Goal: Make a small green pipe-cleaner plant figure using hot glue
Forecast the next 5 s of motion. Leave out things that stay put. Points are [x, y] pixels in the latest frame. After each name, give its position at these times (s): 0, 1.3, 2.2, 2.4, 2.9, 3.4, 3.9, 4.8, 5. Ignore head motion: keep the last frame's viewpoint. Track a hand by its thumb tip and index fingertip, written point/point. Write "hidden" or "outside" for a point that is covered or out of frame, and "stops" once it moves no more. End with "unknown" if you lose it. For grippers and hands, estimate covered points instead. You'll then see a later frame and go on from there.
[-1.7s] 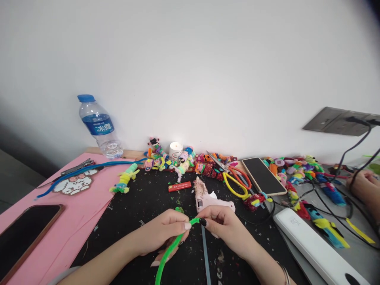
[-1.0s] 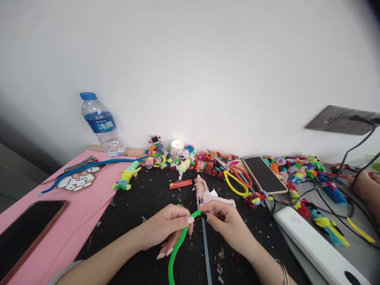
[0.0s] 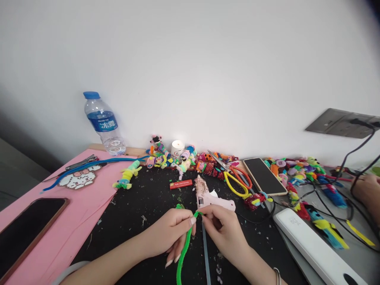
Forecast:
green pipe cleaner: [185, 247] [185, 239] [187, 240] [186, 240] [187, 240] [186, 239] stops
pink hot glue gun: [206, 200] [210, 197] [217, 203] [217, 203] [217, 203] [216, 203] [216, 203] [216, 204] [219, 199]
left hand: [197, 218]/[194, 234] [185, 199]/[184, 210] [187, 200]/[186, 211] [187, 200]/[187, 212] [186, 200]/[186, 211] [186, 200]/[186, 211] [186, 200]/[186, 211] [185, 199]/[185, 210] [186, 198]/[185, 208]
right hand: [204, 217]/[197, 215] [215, 204]/[212, 191] [210, 207]/[216, 212] [210, 208]/[218, 212] [210, 207]/[219, 212] [209, 208]/[218, 213] [210, 208]/[218, 214] [210, 210]/[218, 214] [213, 203]/[212, 201]

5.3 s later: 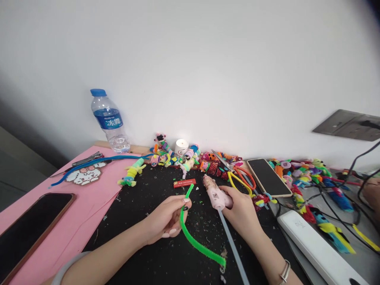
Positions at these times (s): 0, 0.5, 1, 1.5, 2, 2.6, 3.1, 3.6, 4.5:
green pipe cleaner: [189, 237] [179, 241] [178, 249] [178, 248] [178, 248] [177, 248] [180, 247] [182, 246] [184, 246]
left hand: [191, 198]/[188, 211] [194, 209]/[189, 221] [198, 230]/[193, 241] [198, 229]/[194, 239] [199, 229]/[193, 238] [197, 225]/[192, 235] [200, 223]/[188, 235] [198, 217]/[188, 232] [197, 217]/[194, 233]
right hand: [223, 203]/[218, 190] [228, 198]/[221, 191] [212, 211]/[215, 226] [209, 213]/[211, 226] [208, 214]/[207, 226] [210, 211]/[206, 217] [209, 215]/[204, 216] [209, 215]/[202, 216] [210, 214]/[202, 213]

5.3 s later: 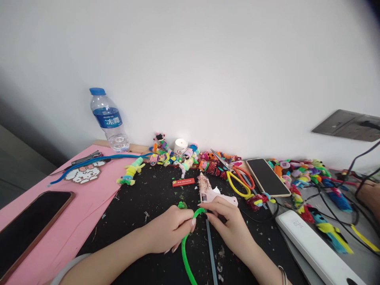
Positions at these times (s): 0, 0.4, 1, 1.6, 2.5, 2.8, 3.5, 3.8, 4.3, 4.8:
green pipe cleaner: [183, 246] [183, 246] [189, 237] [186, 223] stops
pink hot glue gun: [210, 196] [210, 196] [210, 196] [226, 194] [219, 198] [219, 198] [218, 200] [218, 201] [221, 191] [210, 194]
left hand: [196, 221]/[189, 235] [195, 220]/[190, 234] [195, 213]/[190, 228] [190, 200]/[187, 215] stops
right hand: [207, 213]/[199, 208] [207, 214]/[199, 213] [222, 202]/[216, 187] [222, 198]/[218, 190] [214, 203]/[218, 208] [214, 204]/[216, 207] [213, 206]/[218, 210] [213, 207]/[218, 211] [220, 198]/[218, 189] [222, 203]/[216, 185]

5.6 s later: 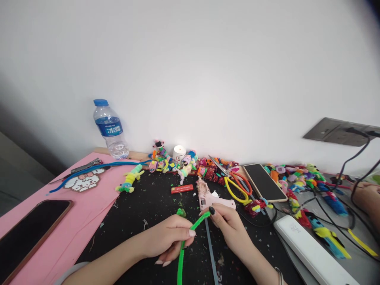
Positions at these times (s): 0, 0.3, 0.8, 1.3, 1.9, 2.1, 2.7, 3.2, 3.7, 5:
right hand: [210, 209]/[202, 218] [210, 209]/[209, 225] [211, 210]/[211, 231] [209, 213]/[206, 229] [210, 211]/[211, 228] [209, 211]/[216, 228] [205, 216]/[208, 227] [205, 218]/[204, 224] [203, 220]/[204, 225] [205, 216]/[200, 222]

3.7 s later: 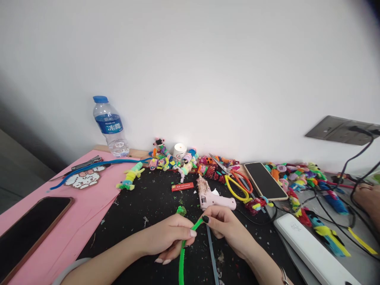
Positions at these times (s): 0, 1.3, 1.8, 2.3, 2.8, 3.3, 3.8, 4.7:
green pipe cleaner: [182, 252] [183, 249] [183, 250] [183, 251] [183, 252] [185, 246] [190, 234] [186, 228]
pink hot glue gun: [208, 199] [208, 199] [208, 199] [208, 199] [208, 199] [208, 199] [208, 198] [219, 205]
left hand: [195, 234]/[188, 245] [196, 229]/[188, 241] [197, 229]/[189, 241] [197, 231]/[190, 244] [197, 232]/[190, 245] [197, 229]/[190, 244] [195, 212]/[193, 230] [191, 201]/[187, 216]
right hand: [204, 217]/[204, 223] [205, 214]/[200, 220] [204, 213]/[206, 224] [203, 214]/[206, 226] [203, 214]/[205, 225] [208, 211]/[206, 221] [221, 209]/[211, 190] [213, 213]/[211, 210]

